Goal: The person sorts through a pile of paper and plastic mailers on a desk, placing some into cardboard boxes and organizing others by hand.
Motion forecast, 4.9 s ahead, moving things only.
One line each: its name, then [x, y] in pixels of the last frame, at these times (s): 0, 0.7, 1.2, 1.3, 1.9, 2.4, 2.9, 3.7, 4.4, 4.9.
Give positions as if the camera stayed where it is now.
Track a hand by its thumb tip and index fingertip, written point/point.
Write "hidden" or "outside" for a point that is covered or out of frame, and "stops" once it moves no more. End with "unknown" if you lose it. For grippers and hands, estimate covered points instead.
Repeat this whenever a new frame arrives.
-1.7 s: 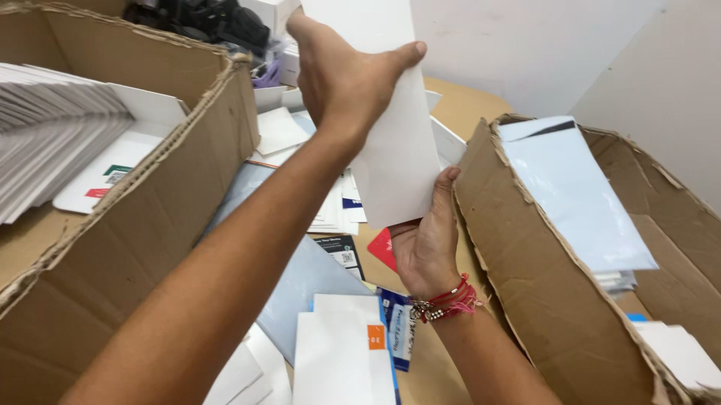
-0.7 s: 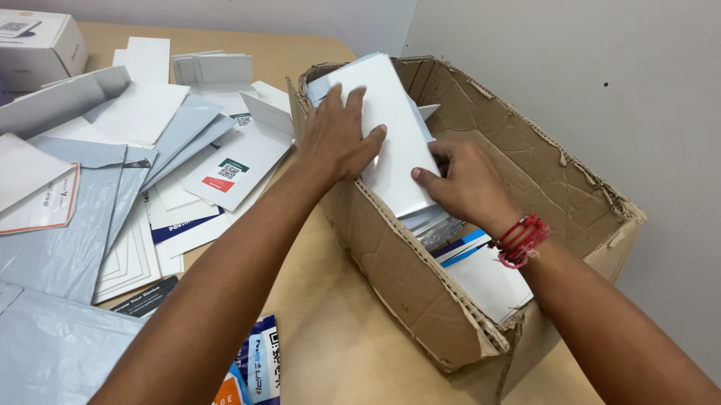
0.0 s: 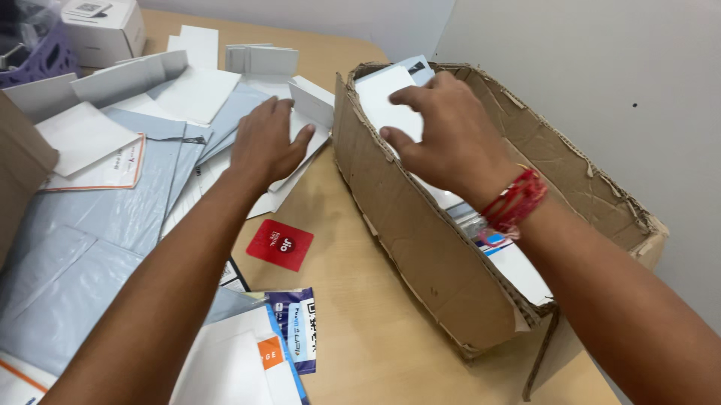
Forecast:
white QR code standee: [304, 121] [279, 140] [255, 136] [255, 136] [269, 154] [193, 201] [200, 202] [200, 200] [192, 192] [151, 166]
stack of white QR code standees: [264, 74] [264, 74] [264, 74] [264, 74] [264, 74] [264, 74] [268, 84] [272, 70] [272, 119] [214, 177]
left hand: [312, 128]/[289, 101] [199, 197]/[164, 154] [198, 196]/[165, 152] [198, 197]/[164, 153] [162, 152]/[180, 151] [166, 163]/[176, 159] [173, 166]/[181, 164] [171, 165]/[181, 162] [144, 168]/[138, 166] [178, 168]/[135, 154]
right hand: [386, 136]/[397, 103] [268, 156]/[327, 141] [267, 134]/[281, 138] [269, 130]/[282, 131] [296, 145]/[293, 140] [275, 120]/[275, 127] [290, 116]/[303, 121] [283, 98]/[293, 96] [282, 155]/[278, 151] [236, 203]/[253, 185]

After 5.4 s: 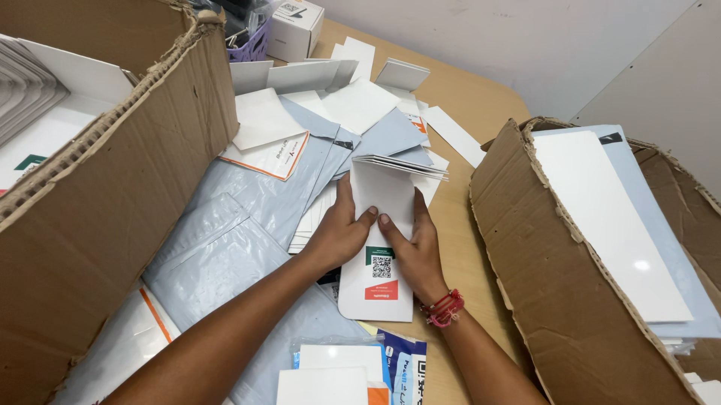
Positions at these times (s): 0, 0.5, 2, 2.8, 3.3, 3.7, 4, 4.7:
stack of white QR code standees: [381, 239] [358, 171] [65, 207] [64, 140] [66, 137] [77, 202] [64, 161] [64, 161]
left hand: [372, 209]/[356, 171] [344, 158]/[322, 162] outside [40, 252]/[78, 206] [48, 256]/[48, 214] [78, 231]/[59, 186] [135, 94]/[141, 24] [360, 219]/[355, 161]
right hand: [383, 216]/[401, 187] [367, 166]/[372, 140] outside/[60, 177] [117, 218]/[148, 189] [114, 226]/[143, 193] [87, 157]/[96, 142] [162, 45]/[133, 25] [387, 197]/[435, 173]

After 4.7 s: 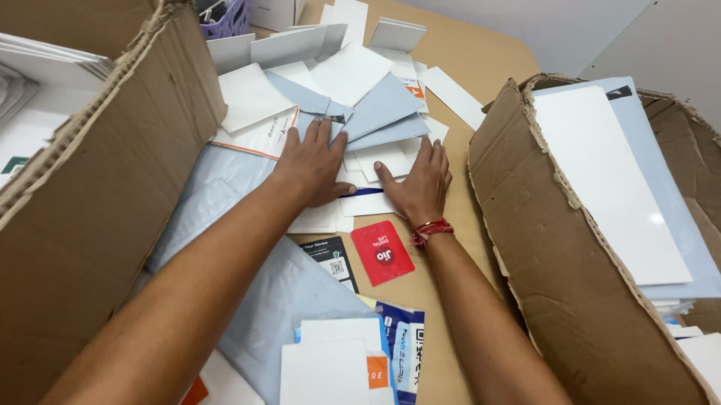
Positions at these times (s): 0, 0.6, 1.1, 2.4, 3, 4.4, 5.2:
stack of pale blue plastic mailers: [381, 113] [383, 111] [409, 121] [377, 140] [353, 115] [313, 103] [323, 105]
pale blue plastic mailer: hidden hidden hidden hidden [401, 92] [373, 184] [362, 196]
left hand: [351, 192]/[342, 131] [333, 138]/[339, 116] [354, 151]/[356, 139] [342, 119]/[346, 131] [311, 97]/[312, 90] [285, 97]/[279, 90] [296, 101]/[285, 91]
right hand: [378, 167]/[427, 139] [382, 158]/[407, 146] [387, 138]/[387, 149] [415, 129]/[406, 133] [398, 147]/[399, 143] [391, 149]/[399, 141] [368, 167]/[390, 175]

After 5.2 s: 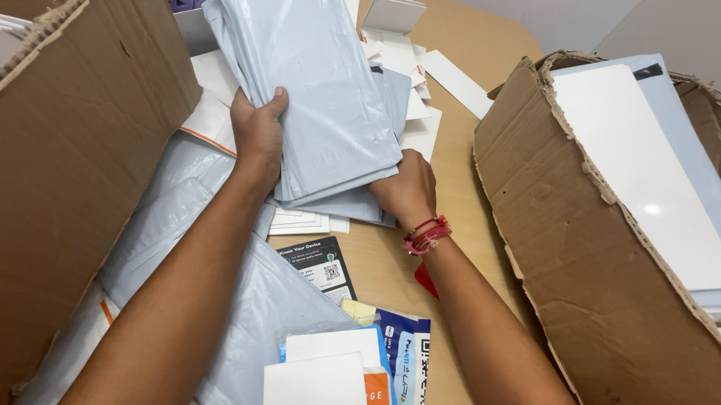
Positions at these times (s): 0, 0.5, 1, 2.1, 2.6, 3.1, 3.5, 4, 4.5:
stack of pale blue plastic mailers: [313, 96] [323, 95] [335, 103] [586, 131] outside [660, 210] [691, 216] [701, 209] [701, 209]
pale blue plastic mailer: [355, 200] [423, 90] [344, 103] hidden hidden hidden hidden hidden hidden
left hand: [282, 89]/[270, 78] [293, 94]/[282, 80] [321, 100]/[304, 76] [546, 17]/[496, 15] [643, 208]/[637, 115] [642, 223]/[642, 151] [620, 156]/[589, 114] [339, 184]/[310, 128] [350, 174]/[313, 123]
right hand: [363, 168]/[387, 177] [434, 127]/[438, 130] [368, 141]/[369, 117] [625, 129]/[694, 37] outside [691, 252]/outside [703, 213]/outside [399, 191]/[425, 189] [384, 168]/[393, 153]

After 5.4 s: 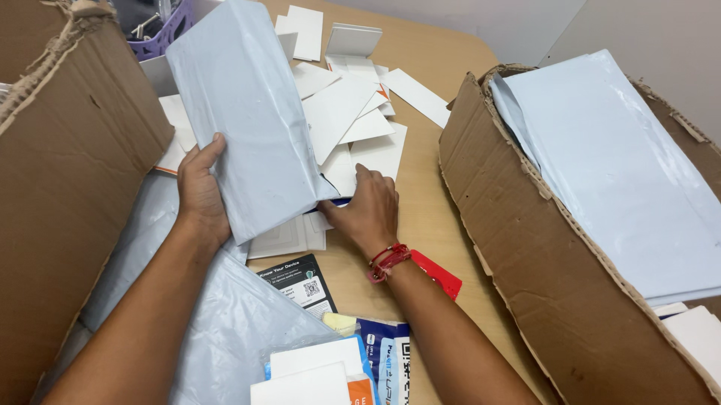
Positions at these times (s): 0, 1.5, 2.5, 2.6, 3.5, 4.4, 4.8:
folded pale blue plastic mailer: [248, 121] [254, 129] [247, 103] [244, 104] [229, 115] [247, 124] [261, 120]
bunch of white cards: [358, 158] [368, 153] [323, 100] [317, 100] hidden [311, 249] [317, 265]
left hand: [220, 136]/[237, 134] [227, 140]/[241, 134] [252, 135]/[226, 123] [253, 136]/[201, 120] [225, 133]/[228, 127] [237, 133]/[248, 124] [245, 122]/[258, 113]
right hand: [316, 201]/[358, 167] [386, 154]/[396, 145] [320, 165]/[335, 138] [315, 167]/[333, 141] [283, 203]/[329, 147] [302, 192]/[338, 136] [305, 190]/[349, 147]

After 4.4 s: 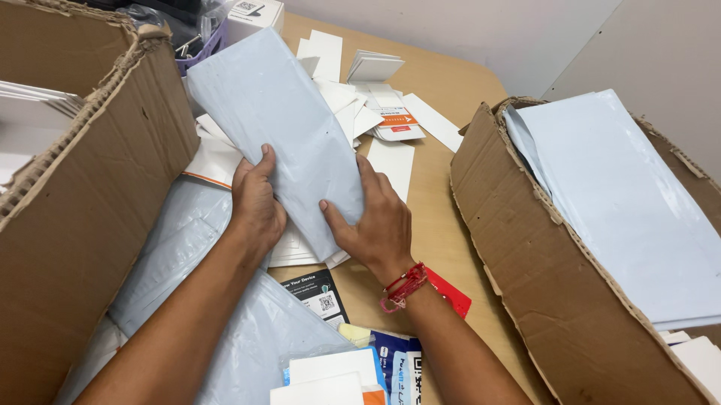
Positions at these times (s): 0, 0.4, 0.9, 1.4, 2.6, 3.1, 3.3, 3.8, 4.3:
folded pale blue plastic mailer: [284, 141] [300, 138] [499, 182] outside outside [718, 285] [692, 274] outside outside
bunch of white cards: [336, 258] [343, 273] [548, 380] outside outside outside outside outside hidden
left hand: [267, 147]/[276, 140] [279, 138]/[289, 130] [414, 130]/[427, 123] [640, 173]/[611, 126] [617, 211]/[581, 165] [618, 215]/[582, 165] [617, 215]/[581, 164] [609, 199]/[583, 161] [411, 201]/[396, 167]
right hand: [326, 206]/[362, 155] [331, 203]/[373, 167] [480, 234]/[517, 172] outside [705, 276]/outside outside [708, 308]/[711, 299] [708, 230]/outside [448, 195]/[477, 190]

